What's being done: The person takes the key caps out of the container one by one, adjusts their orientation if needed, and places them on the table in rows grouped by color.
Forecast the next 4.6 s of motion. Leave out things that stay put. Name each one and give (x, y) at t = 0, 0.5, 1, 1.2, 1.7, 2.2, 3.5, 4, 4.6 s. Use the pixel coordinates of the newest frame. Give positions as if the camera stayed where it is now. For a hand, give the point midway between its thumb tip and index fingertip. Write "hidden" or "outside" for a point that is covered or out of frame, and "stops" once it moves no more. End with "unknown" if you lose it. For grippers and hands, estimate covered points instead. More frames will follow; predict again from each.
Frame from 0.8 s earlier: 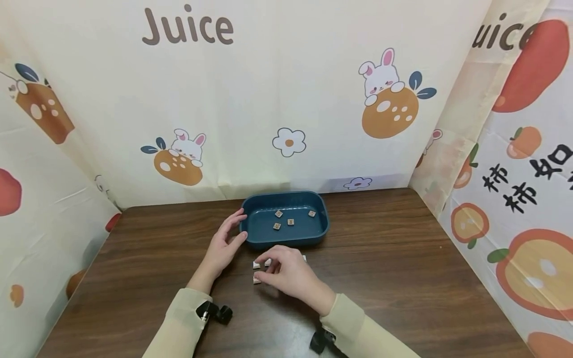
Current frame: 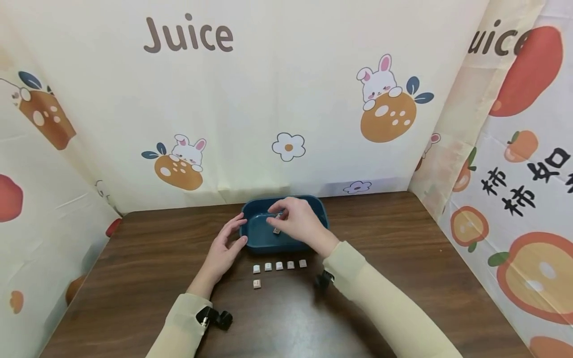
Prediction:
right hand: (267, 218) (269, 208) (275, 215) (275, 216) (275, 218) (276, 220) (273, 219) (269, 216) (279, 225)

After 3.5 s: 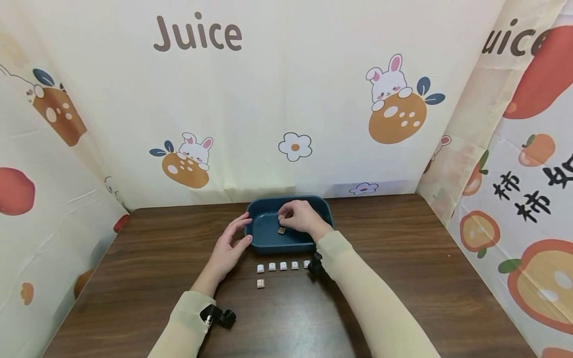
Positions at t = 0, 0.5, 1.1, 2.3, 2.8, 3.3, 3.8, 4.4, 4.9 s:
peach keycap: (281, 218) (277, 211) (286, 222) (282, 257) (279, 267) (275, 275) (273, 279) stops
right hand: (278, 219) (275, 216) (284, 225) (280, 261) (276, 272) (272, 280) (270, 283) stops

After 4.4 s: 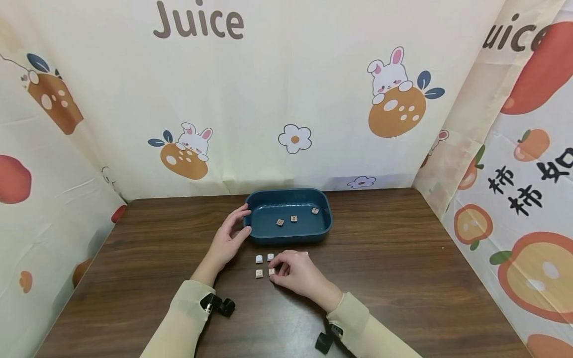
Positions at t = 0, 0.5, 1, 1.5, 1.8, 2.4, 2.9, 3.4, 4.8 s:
right hand: (270, 276) (269, 276) (269, 274) (270, 264) (280, 234) (276, 211) (277, 217) stops

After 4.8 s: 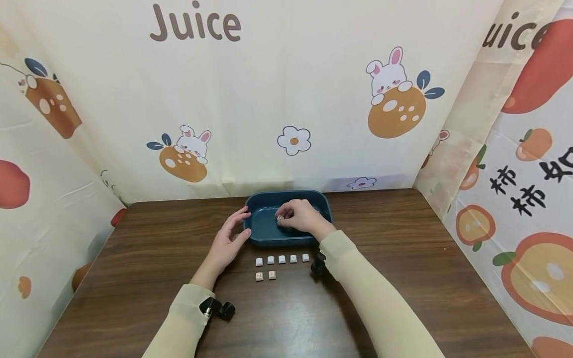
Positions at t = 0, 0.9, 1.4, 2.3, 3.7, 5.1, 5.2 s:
peach keycap: (280, 219) (282, 215) (282, 213) (279, 209) (285, 243) (284, 272) (284, 273)
right hand: (276, 221) (278, 217) (279, 216) (276, 212) (281, 247) (281, 277) (281, 278)

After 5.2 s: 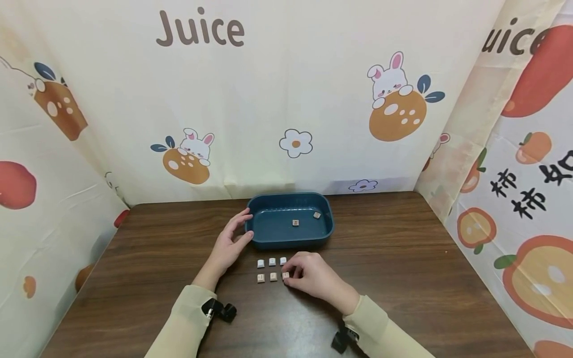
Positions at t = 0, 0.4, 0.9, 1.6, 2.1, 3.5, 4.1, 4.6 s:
right hand: (282, 279) (282, 279) (282, 279) (289, 238) (286, 219) stops

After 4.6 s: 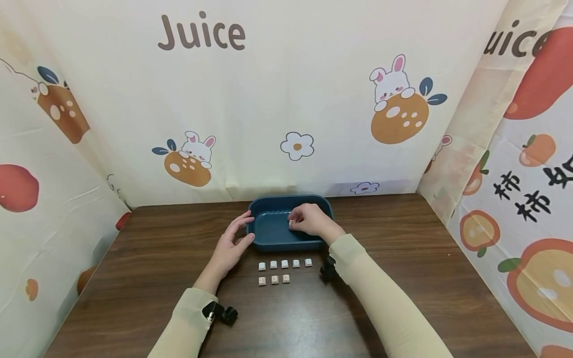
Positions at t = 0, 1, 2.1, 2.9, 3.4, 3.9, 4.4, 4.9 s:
peach keycap: (292, 223) (292, 216) (292, 209) (294, 218) (295, 241) (298, 260) (300, 272) (298, 276)
right hand: (288, 225) (289, 217) (289, 213) (289, 223) (290, 244) (295, 264) (297, 276) (297, 281)

